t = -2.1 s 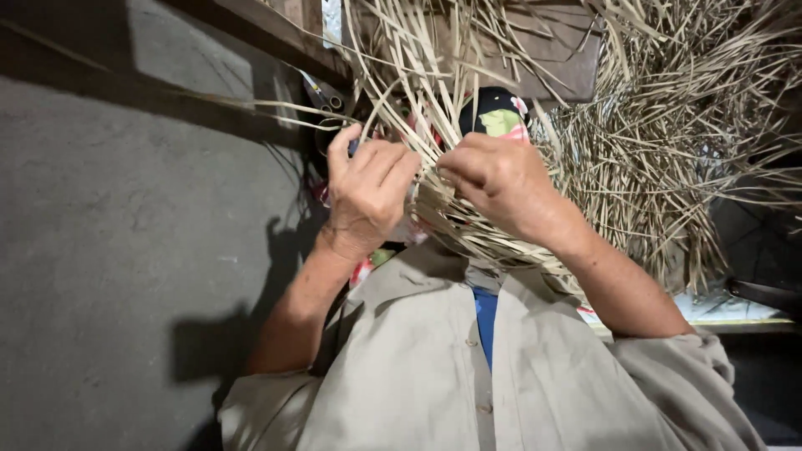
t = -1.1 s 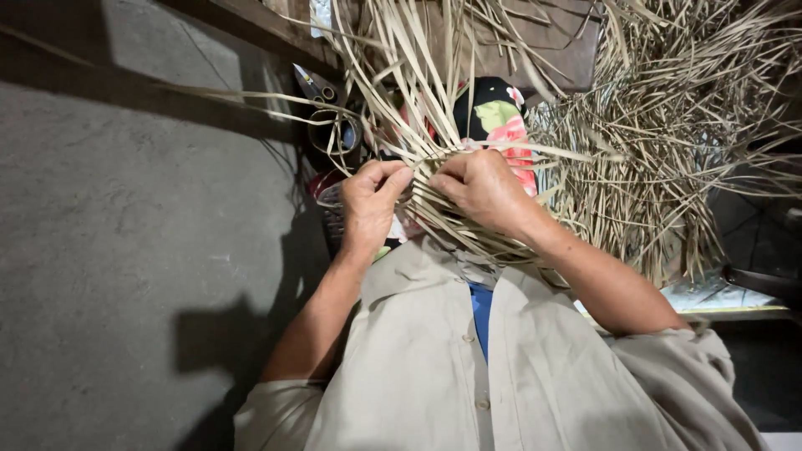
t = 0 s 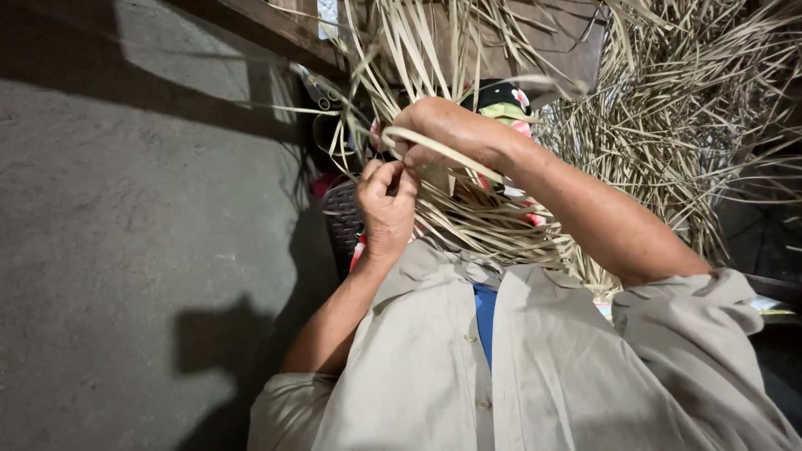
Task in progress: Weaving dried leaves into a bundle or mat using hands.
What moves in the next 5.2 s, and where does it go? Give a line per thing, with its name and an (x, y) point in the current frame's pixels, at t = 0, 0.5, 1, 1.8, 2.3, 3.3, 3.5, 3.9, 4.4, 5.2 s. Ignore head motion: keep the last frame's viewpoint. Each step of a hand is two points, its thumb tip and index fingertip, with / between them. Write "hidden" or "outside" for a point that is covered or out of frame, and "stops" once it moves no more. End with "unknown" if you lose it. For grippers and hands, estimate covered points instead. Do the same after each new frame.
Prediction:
partly woven bundle of dried leaf strips: (430, 173) (433, 173) (433, 172) (432, 170) (439, 169) (450, 172) (441, 165) stops
left hand: (409, 168)/(411, 172) (408, 170)/(410, 172) (408, 168)/(415, 166) (412, 172)/(417, 169) (412, 165)/(414, 168) (444, 160)/(424, 185) (421, 132)/(418, 147) (387, 197)/(392, 206) (421, 175)/(411, 172) (429, 195)/(416, 191)
right hand: (414, 169)/(411, 164) (412, 157)/(404, 156) (428, 182)/(411, 171) (425, 191)/(425, 177) (618, 171)/(707, 126) (440, 231)/(453, 192) (443, 205)/(455, 149) (454, 188)/(465, 137) (456, 184)/(464, 140) (458, 182)/(463, 141)

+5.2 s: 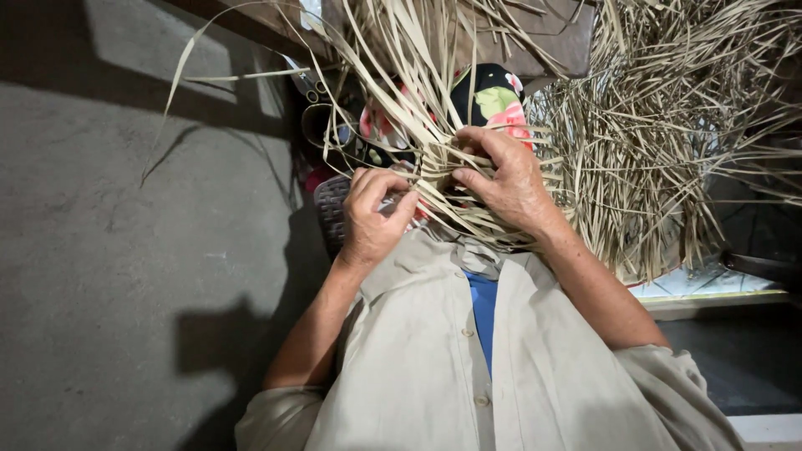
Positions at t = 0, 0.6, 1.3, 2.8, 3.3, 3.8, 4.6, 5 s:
left hand: (422, 190)/(408, 187) (423, 172)/(406, 188) (397, 168)/(397, 170) (428, 169)/(431, 169) (425, 170)/(430, 170) (386, 180)/(387, 181) (410, 184)/(414, 176) (409, 186)/(423, 178)
right hand: (451, 177)/(457, 136) (451, 181)/(454, 136) (436, 219)/(427, 197) (459, 187)/(463, 184) (449, 205)/(451, 194) (460, 207)/(439, 199) (435, 197)/(439, 192) (448, 202)/(446, 189)

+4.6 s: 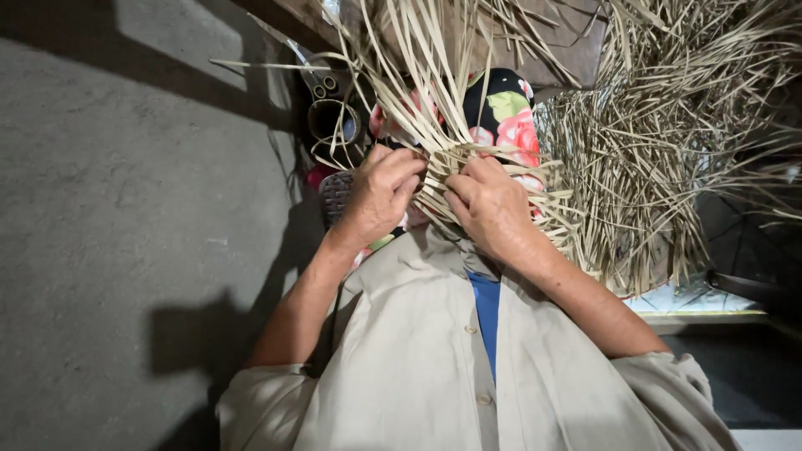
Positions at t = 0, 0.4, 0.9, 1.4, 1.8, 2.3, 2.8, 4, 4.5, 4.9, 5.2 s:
left hand: (421, 177)/(426, 170) (421, 180)/(435, 172) (435, 168)/(441, 158) (438, 166)/(430, 166) (435, 188)/(432, 184) (431, 186)/(430, 185) (426, 180)/(421, 185) (416, 179)/(419, 175) (418, 175)/(410, 185) (408, 168)/(405, 165) (453, 248)/(451, 247)
right hand: (446, 192)/(450, 188) (458, 198)/(457, 185) (468, 189)/(460, 189) (463, 188)/(457, 186) (453, 181)/(454, 170) (440, 214)/(441, 210) (432, 183)/(417, 174) (426, 175)/(422, 170) (409, 205)/(406, 202) (374, 381)/(318, 359) (444, 188)/(452, 186)

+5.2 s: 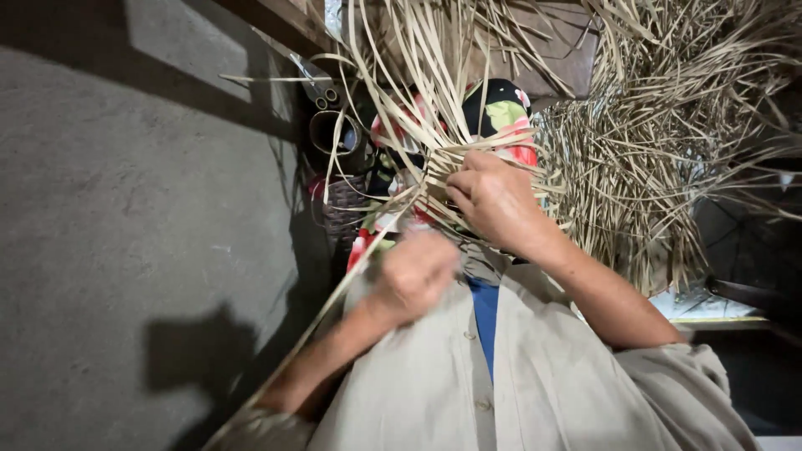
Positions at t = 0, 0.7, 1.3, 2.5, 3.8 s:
left hand: (455, 251)/(452, 250) (418, 181)/(409, 191) (405, 181)/(408, 190) (422, 182)/(422, 174) (309, 68)/(307, 70)
right hand: (445, 194)/(453, 192) (451, 209)/(423, 209) (420, 176)/(419, 174) (433, 193)/(431, 189) (445, 209)/(463, 214)

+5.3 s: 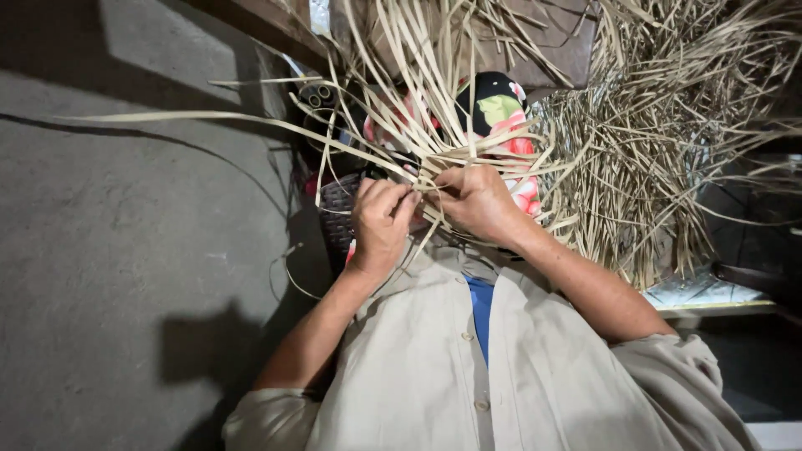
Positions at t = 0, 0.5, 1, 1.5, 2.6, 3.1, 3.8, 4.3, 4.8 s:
left hand: (420, 194)/(413, 193) (415, 193)/(413, 192) (423, 176)/(419, 190) (422, 185)/(413, 182) (418, 166)/(414, 170) (463, 245)/(461, 240) (410, 190)/(413, 185) (404, 188)/(411, 190) (411, 179)/(411, 182)
right hand: (432, 202)/(436, 190) (634, 160)/(633, 137) (455, 203)/(468, 210) (430, 188)/(419, 171) (367, 379)/(373, 372) (443, 202)/(458, 196) (425, 179)/(418, 177) (412, 188)/(408, 177) (418, 218)/(424, 209)

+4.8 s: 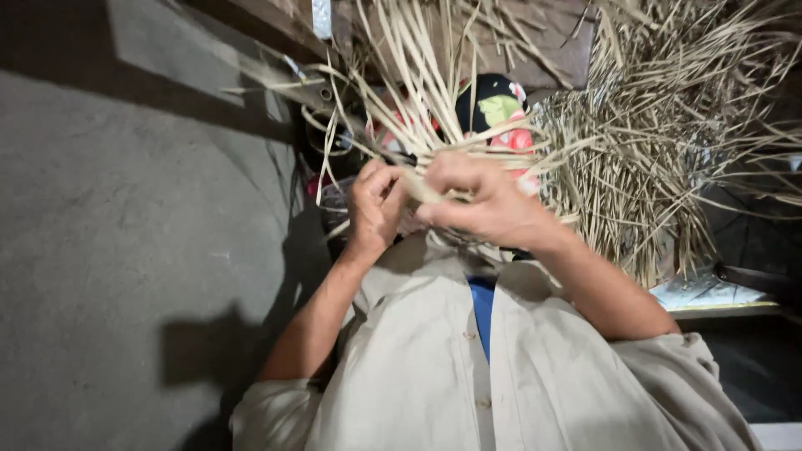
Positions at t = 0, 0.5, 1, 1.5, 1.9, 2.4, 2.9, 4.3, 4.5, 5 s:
left hand: (410, 179)/(410, 182) (411, 177)/(412, 174) (423, 178)/(424, 179) (425, 173)/(417, 180) (295, 42)/(303, 68) (400, 172)/(396, 177) (403, 170)/(398, 173) (409, 184)/(405, 183) (418, 159)/(406, 159) (429, 167)/(418, 169)
right hand: (417, 218)/(423, 209) (433, 197)/(439, 187) (439, 173)/(430, 165) (435, 211)/(438, 168) (449, 215)/(455, 216) (470, 179)/(474, 148) (417, 213)/(414, 198) (572, 140)/(612, 102) (432, 201)/(442, 171) (431, 211)/(443, 192)

